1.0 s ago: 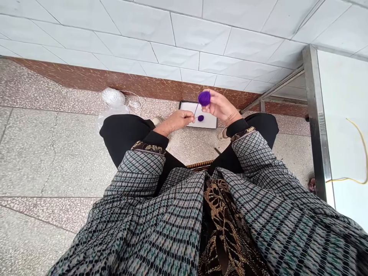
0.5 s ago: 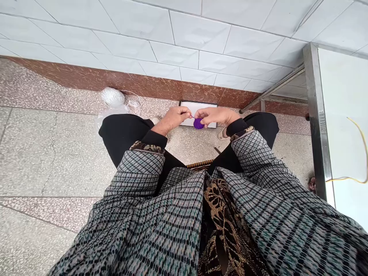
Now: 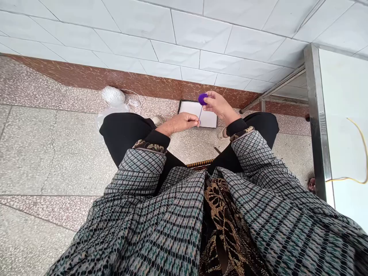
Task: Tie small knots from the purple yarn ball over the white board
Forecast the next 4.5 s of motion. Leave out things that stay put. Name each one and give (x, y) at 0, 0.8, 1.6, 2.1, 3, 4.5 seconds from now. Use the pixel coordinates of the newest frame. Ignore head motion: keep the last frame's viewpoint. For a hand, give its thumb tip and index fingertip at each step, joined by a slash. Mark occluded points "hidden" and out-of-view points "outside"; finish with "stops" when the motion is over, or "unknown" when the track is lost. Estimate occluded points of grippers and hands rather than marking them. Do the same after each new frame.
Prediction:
large purple yarn ball: (203, 99) (199, 111) (198, 117) (201, 96) (197, 123) (196, 120)
left hand: (197, 124)/(196, 128) (196, 121)/(195, 125) (192, 116)/(192, 120) (197, 126)/(194, 130) (190, 116)/(189, 120) (189, 112)/(188, 116)
right hand: (199, 100)/(203, 96) (198, 114)/(197, 108) (198, 121)/(197, 114) (197, 99)/(202, 95) (199, 126)/(195, 119) (198, 123)/(194, 114)

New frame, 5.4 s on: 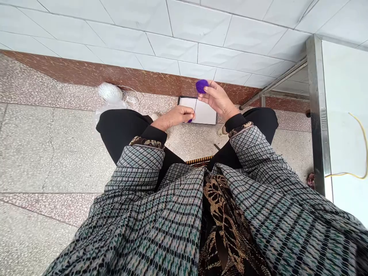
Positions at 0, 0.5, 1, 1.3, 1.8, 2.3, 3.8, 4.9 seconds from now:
large purple yarn ball: (202, 87) (193, 110) (194, 118) (194, 100) (192, 106) (195, 119) (201, 86) (194, 117)
left hand: (192, 116)/(191, 120) (184, 108)/(185, 112) (184, 107)/(185, 111) (191, 119)/(191, 123) (185, 107)/(186, 112) (189, 112)/(189, 115) (189, 116)/(189, 119) (185, 109)/(186, 112)
right hand: (194, 93)/(200, 88) (194, 114)/(192, 104) (196, 121)/(192, 113) (194, 103)/(193, 94) (192, 111)/(192, 102) (198, 123)/(193, 115) (193, 90)/(199, 86) (196, 122)/(191, 114)

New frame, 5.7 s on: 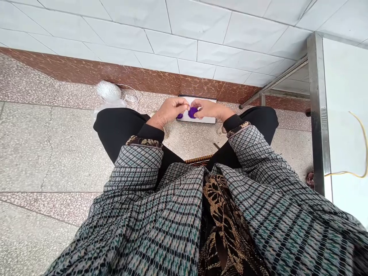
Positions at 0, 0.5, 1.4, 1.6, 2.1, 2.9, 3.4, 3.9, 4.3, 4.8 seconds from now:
large purple yarn ball: (193, 113) (196, 103) (199, 89) (198, 93) (202, 86) (195, 101) (193, 99) (191, 107) (193, 112) (195, 105)
left hand: (187, 107)/(187, 111) (192, 118)/(191, 121) (184, 109)/(185, 112) (193, 121)/(192, 124) (192, 119)/(191, 122) (193, 120)/(193, 124) (185, 108)/(186, 111) (183, 104)/(184, 107) (188, 109)/(187, 113) (191, 116)/(190, 119)
right hand: (195, 117)/(192, 108) (196, 109)/(197, 101) (192, 97)/(196, 89) (195, 95)/(200, 90) (195, 88)/(202, 86) (193, 104)/(194, 96) (190, 105)/(194, 95) (189, 112)/(192, 102) (192, 115)/(194, 106) (192, 108)/(193, 101)

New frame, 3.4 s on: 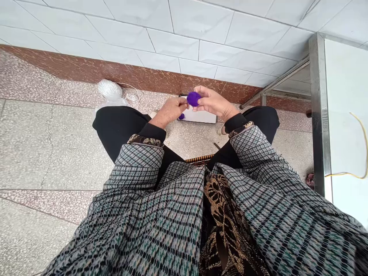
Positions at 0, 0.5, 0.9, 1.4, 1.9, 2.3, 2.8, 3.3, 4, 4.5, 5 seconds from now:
large purple yarn ball: (194, 99) (191, 107) (194, 112) (195, 105) (198, 90) (193, 111) (196, 110) (198, 99) (197, 97) (193, 105) (192, 114)
left hand: (186, 107)/(187, 111) (184, 103)/(185, 107) (188, 108)/(188, 112) (192, 116)/(190, 119) (191, 114)/(191, 117) (184, 105)/(184, 108) (190, 114)/(190, 117) (191, 118)/(191, 121) (192, 120)/(192, 123) (186, 108)/(186, 112) (184, 103)/(184, 108)
right hand: (191, 104)/(195, 95) (189, 111)/(193, 102) (193, 114)/(195, 106) (192, 107)/(194, 101) (191, 91)/(199, 87) (192, 116)/(190, 107) (195, 115)/(195, 107) (193, 104)/(197, 97) (192, 99)/(198, 94) (190, 107)/(190, 100) (192, 117)/(190, 109)

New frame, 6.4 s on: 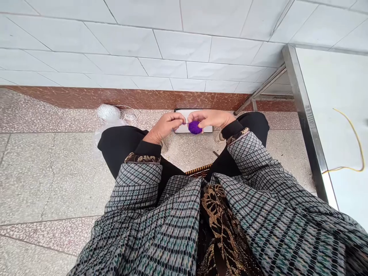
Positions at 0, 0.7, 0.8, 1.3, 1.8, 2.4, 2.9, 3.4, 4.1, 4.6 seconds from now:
large purple yarn ball: (195, 127) (195, 102) (193, 113) (191, 101) (191, 101) (191, 111) (194, 98) (190, 127) (192, 116) (190, 106)
left hand: (183, 122)/(183, 125) (192, 127)/(187, 131) (189, 127)/(186, 131) (191, 132)/(188, 136) (186, 127)/(185, 131) (190, 133)/(188, 136) (187, 131)/(186, 134) (182, 122)/(180, 127) (190, 131)/(188, 135) (190, 131)/(189, 135)
right hand: (197, 131)/(189, 124) (190, 106)/(194, 99) (191, 118)/(191, 111) (187, 102)/(193, 99) (186, 106)/(190, 101) (188, 113)/(192, 108) (190, 96)/(195, 95) (192, 129)/(187, 122) (191, 119)/(193, 112) (186, 106)/(192, 104)

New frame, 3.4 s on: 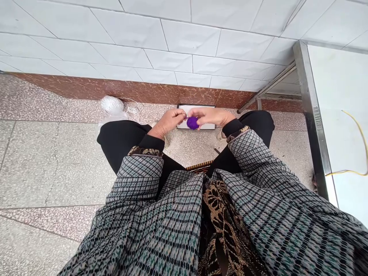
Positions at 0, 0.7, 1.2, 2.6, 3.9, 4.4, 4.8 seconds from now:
large purple yarn ball: (193, 123) (196, 112) (195, 102) (196, 106) (193, 121) (194, 110) (197, 112)
left hand: (185, 118)/(183, 122) (193, 127)/(191, 131) (193, 127)/(192, 131) (192, 126)/(191, 129) (188, 120)/(187, 124) (192, 126)/(190, 129) (184, 119)/(184, 121)
right hand: (195, 125)/(191, 117) (195, 115)/(197, 108) (190, 102)/(196, 100) (194, 109)/(197, 104) (192, 124)/(189, 117) (191, 115)/(194, 108) (197, 113)/(192, 106)

